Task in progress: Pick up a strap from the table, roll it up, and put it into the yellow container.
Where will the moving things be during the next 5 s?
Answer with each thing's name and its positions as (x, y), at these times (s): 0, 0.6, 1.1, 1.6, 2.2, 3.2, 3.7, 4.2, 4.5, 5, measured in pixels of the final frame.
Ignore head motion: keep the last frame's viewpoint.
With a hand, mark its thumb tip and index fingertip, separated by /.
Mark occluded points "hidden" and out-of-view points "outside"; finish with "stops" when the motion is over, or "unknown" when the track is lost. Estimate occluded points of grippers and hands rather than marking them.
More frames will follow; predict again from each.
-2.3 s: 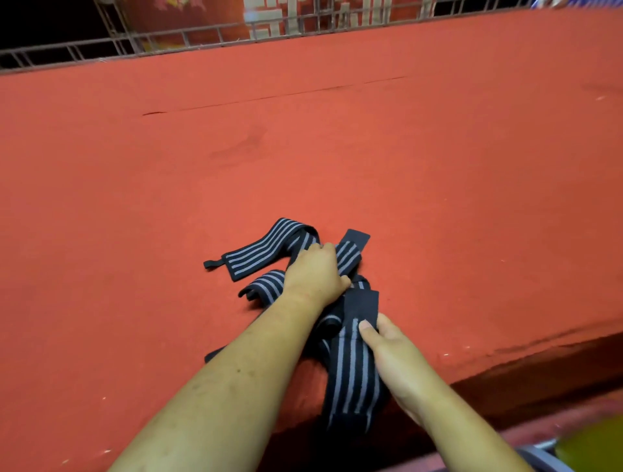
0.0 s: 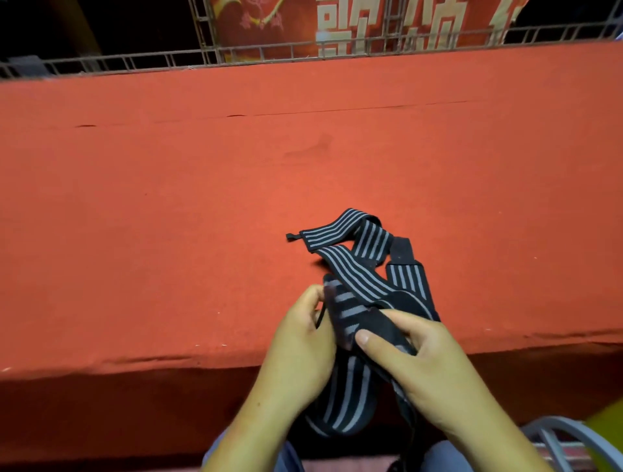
black strap with grey stripes: (355, 350) (389, 357) (418, 329) (331, 380) (335, 366) (325, 380) (349, 405) (360, 363) (355, 360) (351, 361)
left hand: (344, 317)/(359, 310) (322, 393)/(312, 403) (239, 390)/(229, 391) (281, 344)/(269, 323) (252, 310)/(263, 304) (308, 337)/(308, 344) (304, 326)/(311, 298) (318, 344)/(299, 287) (331, 346)/(326, 301) (332, 342)/(343, 314)
right hand: (359, 335)/(352, 326) (430, 299)/(418, 301) (492, 283)/(479, 285) (359, 360)/(370, 369) (362, 377)/(368, 385) (370, 446)/(330, 338) (368, 341)/(358, 320) (396, 373)/(377, 334) (383, 359)/(368, 325) (374, 350)/(369, 325)

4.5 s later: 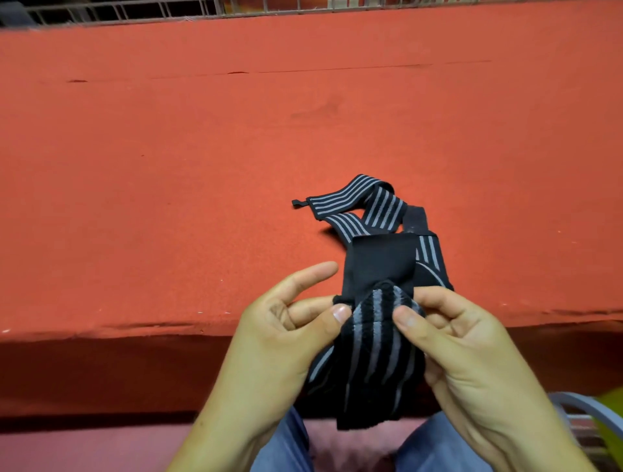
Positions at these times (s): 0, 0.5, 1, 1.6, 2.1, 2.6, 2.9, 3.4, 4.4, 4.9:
black strap with grey stripes: (375, 336) (371, 337) (385, 321) (409, 314) (427, 315) (431, 311) (413, 313) (398, 317) (363, 367) (358, 371)
left hand: (347, 320)/(341, 270) (348, 316)/(361, 286) (370, 344)/(355, 301) (377, 359)/(367, 318) (398, 403)/(402, 365) (343, 412)/(350, 402) (339, 327)/(348, 313) (403, 329)/(395, 308) (385, 302)/(382, 290) (367, 274)/(372, 287)
right hand: (417, 339)/(389, 298) (405, 328)/(390, 298) (419, 305)/(409, 294) (439, 279)/(419, 271) (472, 265)/(456, 263) (486, 259)/(489, 266) (445, 286)/(440, 263) (414, 294)/(410, 281) (384, 325)/(356, 309) (381, 325)/(356, 327)

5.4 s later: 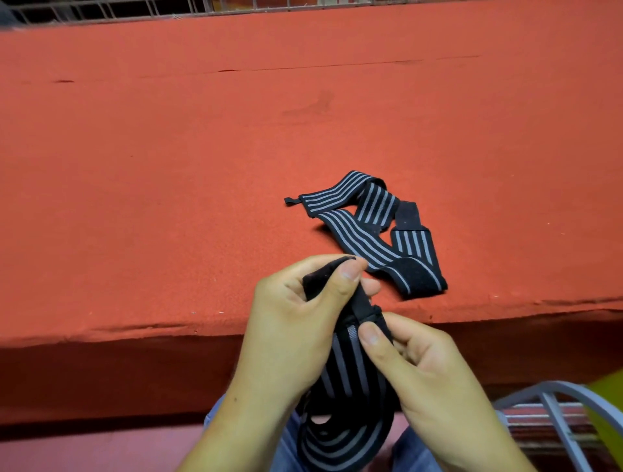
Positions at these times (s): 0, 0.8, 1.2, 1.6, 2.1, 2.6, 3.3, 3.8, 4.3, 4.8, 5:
black strap with grey stripes: (349, 368) (354, 366) (361, 371) (361, 370) (368, 375) (362, 368) (376, 362) (382, 366) (382, 352) (414, 333) (441, 313)
left hand: (358, 268)/(368, 268) (351, 261)/(367, 255) (363, 299)/(384, 281) (362, 305)/(372, 288) (375, 318)/(388, 292) (354, 304)/(369, 278) (364, 339)/(396, 310) (373, 341)/(399, 318) (370, 323)/(375, 293) (316, 322)/(338, 327) (311, 356)/(319, 325)
right hand: (367, 321)/(344, 322) (371, 326)/(345, 335) (377, 322)/(354, 333) (377, 322)/(350, 329) (387, 311)/(361, 331) (369, 318)/(352, 348) (398, 306)/(362, 296) (399, 300)/(358, 295) (404, 294)/(369, 288) (457, 253)/(424, 248) (501, 235)/(458, 229)

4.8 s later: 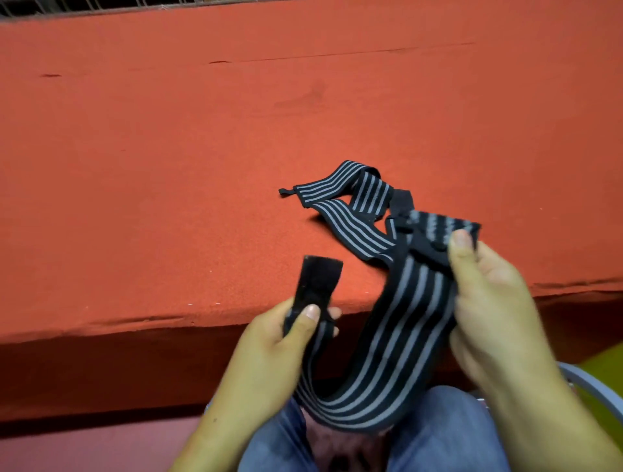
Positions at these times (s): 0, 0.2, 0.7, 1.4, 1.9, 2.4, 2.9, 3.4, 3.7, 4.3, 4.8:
black strap with grey stripes: (409, 316) (435, 296) (404, 289) (370, 329) (362, 323) (369, 327) (366, 323) (369, 321) (364, 320) (376, 334) (379, 328)
left hand: (312, 308)/(333, 313) (307, 342)/(316, 312) (358, 302)/(356, 256) (367, 300)/(357, 260) (357, 283)/(342, 244) (340, 297)/(360, 276) (323, 279)/(338, 256) (355, 307)/(351, 275) (345, 303)/(348, 274) (344, 315)/(359, 296) (342, 292)/(344, 263)
right hand: (450, 236)/(418, 233) (493, 217)/(451, 211) (432, 230)/(393, 224) (392, 281)/(363, 276) (371, 287)/(349, 315) (407, 272)/(354, 285) (369, 296)/(348, 288) (374, 294)/(353, 282) (370, 298)/(342, 299) (402, 273)/(350, 292) (388, 297)/(361, 286)

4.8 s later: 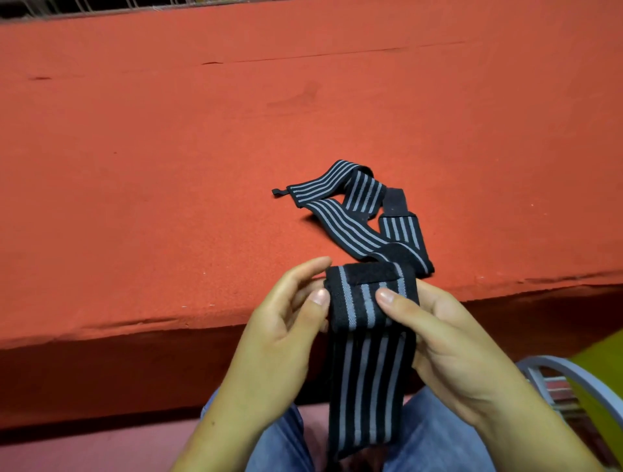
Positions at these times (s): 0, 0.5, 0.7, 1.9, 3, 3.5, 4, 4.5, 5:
left hand: (332, 291)/(335, 262) (353, 316)/(349, 275) (349, 316)/(347, 279) (341, 301)/(329, 264) (343, 312)/(342, 270) (343, 315)/(349, 287) (349, 306)/(337, 271) (350, 318)/(347, 279) (343, 316)/(341, 271)
right hand: (378, 295)/(352, 285) (371, 292)/(352, 282) (366, 294)/(349, 283) (375, 300)/(350, 282) (373, 296)/(341, 289) (400, 276)/(343, 286) (377, 311)/(355, 282) (379, 297)/(358, 277) (389, 286)/(345, 284)

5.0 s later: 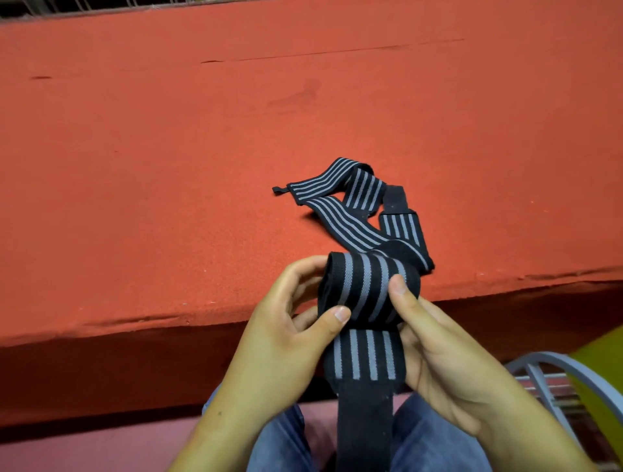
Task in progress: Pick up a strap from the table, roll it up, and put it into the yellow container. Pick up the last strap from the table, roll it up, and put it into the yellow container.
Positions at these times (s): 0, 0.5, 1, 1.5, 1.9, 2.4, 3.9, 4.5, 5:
black strap with grey stripes: (368, 311) (372, 316) (362, 321) (392, 299) (382, 305) (384, 306) outside outside outside
left hand: (343, 312)/(341, 267) (333, 317)/(347, 284) (347, 304)/(339, 277) (346, 360)/(343, 289) (367, 341)/(369, 331) (373, 335)/(356, 272) outside outside outside
right hand: (388, 282)/(345, 280) (386, 292)/(358, 284) (355, 338)/(357, 271) (400, 284)/(386, 262) (390, 293)/(374, 277) (393, 317)/(380, 277) outside outside outside

